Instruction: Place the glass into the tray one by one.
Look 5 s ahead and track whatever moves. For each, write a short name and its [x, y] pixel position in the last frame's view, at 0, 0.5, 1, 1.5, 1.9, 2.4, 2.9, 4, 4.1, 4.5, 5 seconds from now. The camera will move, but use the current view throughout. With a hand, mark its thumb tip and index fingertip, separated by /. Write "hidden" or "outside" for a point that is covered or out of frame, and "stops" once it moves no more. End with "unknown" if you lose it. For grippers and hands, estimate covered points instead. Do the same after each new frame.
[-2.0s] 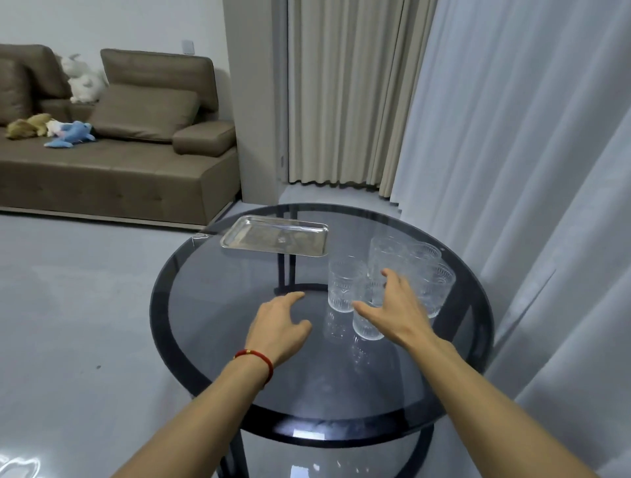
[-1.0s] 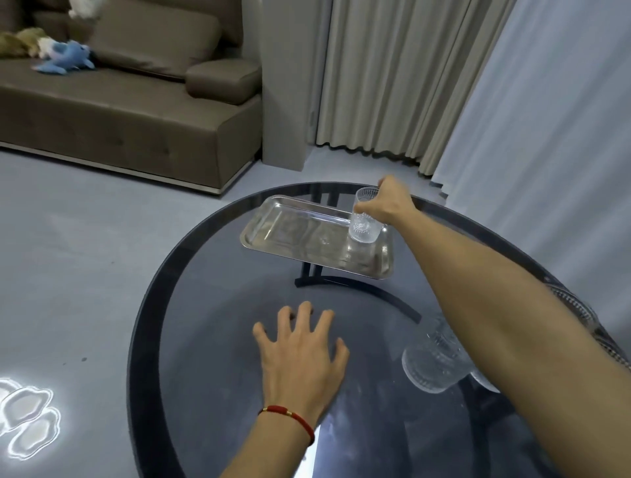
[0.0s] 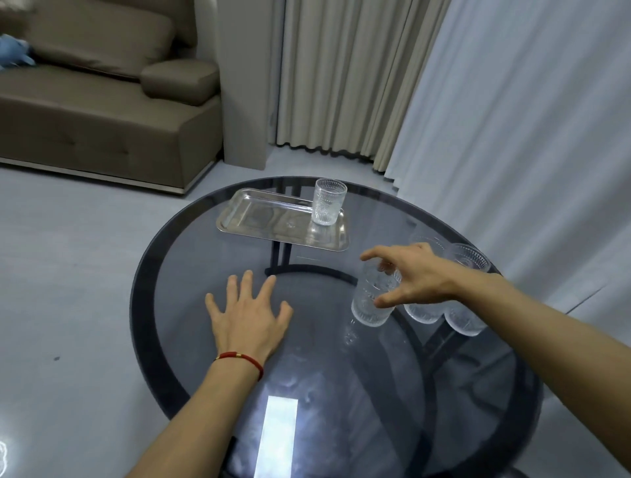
clear ribbed glass: [375, 296] [304, 198] [294, 196] stops
clear ribbed glass: [426, 303] [426, 303] [426, 303] [426, 303] [426, 303] [397, 302] [262, 192] stops
clear ribbed glass: [467, 314] [467, 314] [467, 314] [467, 314] [467, 314] [467, 314] [467, 314] [467, 314] [467, 314] [477, 308] [342, 233]
left hand: [284, 299]/[270, 272] [280, 287]/[267, 263] [284, 280]/[270, 257] [322, 294]/[310, 265] [329, 315]/[320, 280] [298, 303]/[287, 272] [263, 285]/[247, 260] [338, 298]/[327, 265] [348, 304]/[339, 269] [336, 321]/[329, 286] [312, 309]/[300, 280]
right hand: [373, 301]/[361, 257] [294, 195]/[314, 169] [284, 187]/[300, 179] [329, 237]/[331, 220] [415, 275]/[446, 257] [384, 288]/[403, 259] [248, 182]/[270, 158] [364, 244]/[369, 226] [427, 264]/[445, 244] [459, 295]/[514, 275] [328, 228]/[364, 196]

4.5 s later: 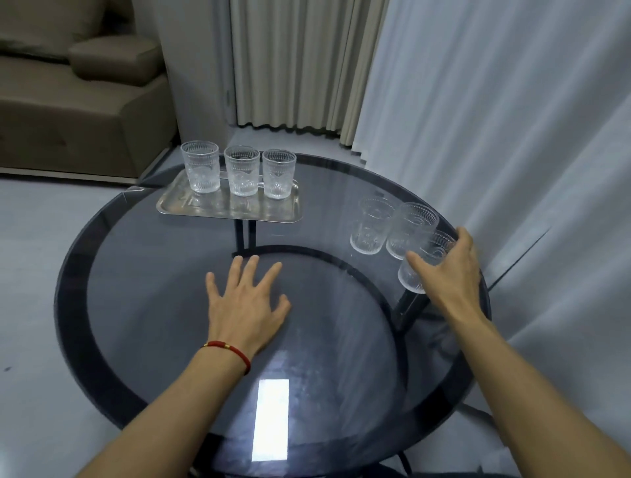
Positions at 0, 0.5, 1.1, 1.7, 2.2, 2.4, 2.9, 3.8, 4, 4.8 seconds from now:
clear ribbed glass: [425, 264] [280, 200] [256, 190] stops
clear ribbed glass: [372, 226] [372, 226] [372, 226] [364, 230] [286, 198] [220, 179] [220, 192] [218, 186] stops
clear ribbed glass: [410, 231] [410, 231] [410, 231] [410, 231] [410, 231] [410, 231] [410, 231] [396, 233] [346, 231] [173, 185]
left hand: [284, 292]/[277, 258] [259, 283]/[248, 256] [261, 285]/[250, 259] [260, 286]/[249, 260] [233, 278]/[219, 254] [226, 279]/[211, 256] [227, 280]/[213, 257] [250, 280]/[235, 259] [243, 278]/[229, 257] [244, 282]/[229, 259]
right hand: [407, 253]/[459, 228] [266, 196]/[303, 160] [244, 187]/[271, 163] [354, 228]/[363, 202] [277, 198]/[292, 163] [211, 177]/[228, 140] [206, 184]/[219, 165] [393, 223]/[418, 203] [335, 227]/[362, 189] [161, 181]/[175, 154]

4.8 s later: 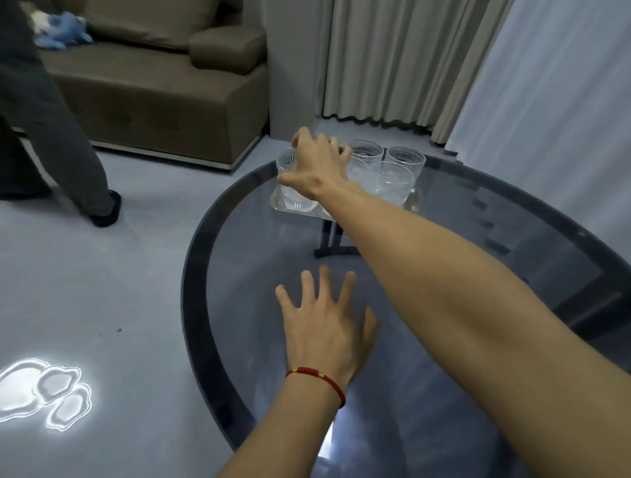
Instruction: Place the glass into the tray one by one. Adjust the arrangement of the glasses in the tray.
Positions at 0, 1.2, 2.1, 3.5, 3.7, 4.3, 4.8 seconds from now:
metal tray: [345, 200] [402, 280] [435, 332] stops
clear ribbed glass: [389, 186] [389, 186] [520, 326] [537, 335] [537, 334] [540, 335] [550, 342]
clear ribbed glass: [352, 179] [352, 179] [444, 317] [478, 330] [479, 333] stops
clear ribbed glass: [298, 181] [375, 326] [375, 326] [375, 326] [375, 326] [375, 326] [388, 329]
left hand: [371, 306]/[350, 273] [414, 349]/[422, 308] [487, 353]/[487, 316] [534, 352]/[520, 325] [529, 353]/[521, 334] [525, 350]/[517, 297] [472, 311]/[460, 273]
right hand: [282, 174]/[299, 146] [452, 333]/[418, 304] [526, 358]/[547, 304] [535, 371]/[568, 301] [529, 367]/[565, 301] [532, 367]/[566, 304] [539, 372]/[597, 286]

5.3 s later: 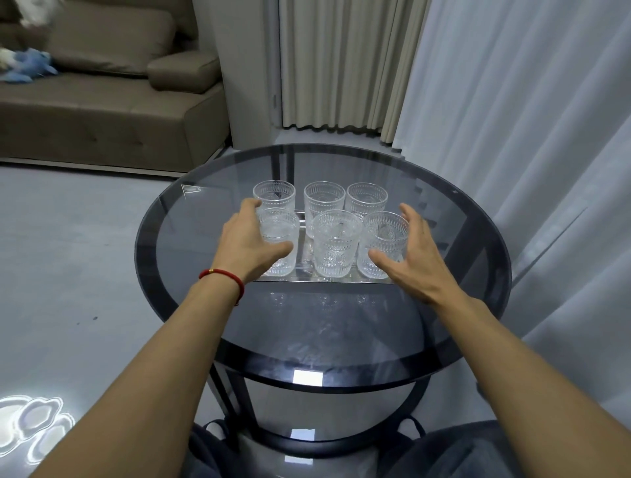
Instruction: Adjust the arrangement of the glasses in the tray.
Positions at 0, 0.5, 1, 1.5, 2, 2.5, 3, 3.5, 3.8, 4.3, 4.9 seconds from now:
clear ribbed glass: [365, 206] [365, 206] [365, 206] [365, 212] [373, 214] stops
clear ribbed glass: [323, 205] [323, 205] [323, 205] [328, 210] [327, 210] [332, 210] stops
clear ribbed glass: [275, 202] [275, 202] [275, 202] [275, 202] [275, 202] [275, 202] [275, 202] [283, 207] [295, 209] stops
clear ribbed glass: [277, 242] [289, 243] stops
left hand: [291, 245]/[261, 200] [305, 246]/[275, 199] [319, 220]/[294, 183] [343, 190]/[334, 173] [347, 189]/[342, 182] [346, 185]/[347, 187] [345, 180]/[346, 183] [277, 195]/[280, 171] [296, 201]/[290, 170] [298, 200]/[290, 177] [336, 209]/[331, 190]
right hand: [369, 251]/[400, 204] [371, 252]/[397, 207] [388, 214]/[402, 190] [351, 206]/[354, 177] [368, 189]/[362, 188] [403, 199]/[401, 189] [392, 202]/[401, 184] [397, 205]/[406, 189] [394, 208]/[402, 192] [391, 212]/[400, 196] [348, 217]/[347, 195]

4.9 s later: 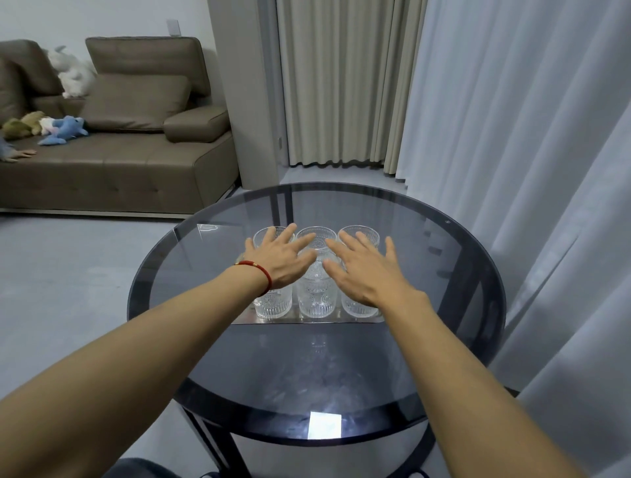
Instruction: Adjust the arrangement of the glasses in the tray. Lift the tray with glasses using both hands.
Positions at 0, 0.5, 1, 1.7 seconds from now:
metal tray: [305, 294] [305, 294] [306, 292] [279, 230]
left hand: [314, 249]/[313, 230] [300, 235]/[301, 223] [259, 324]/[241, 295] [243, 246]/[224, 233]
right hand: [325, 256]/[328, 234] [356, 229]/[353, 218] [366, 326]/[395, 322] [317, 243]/[336, 233]

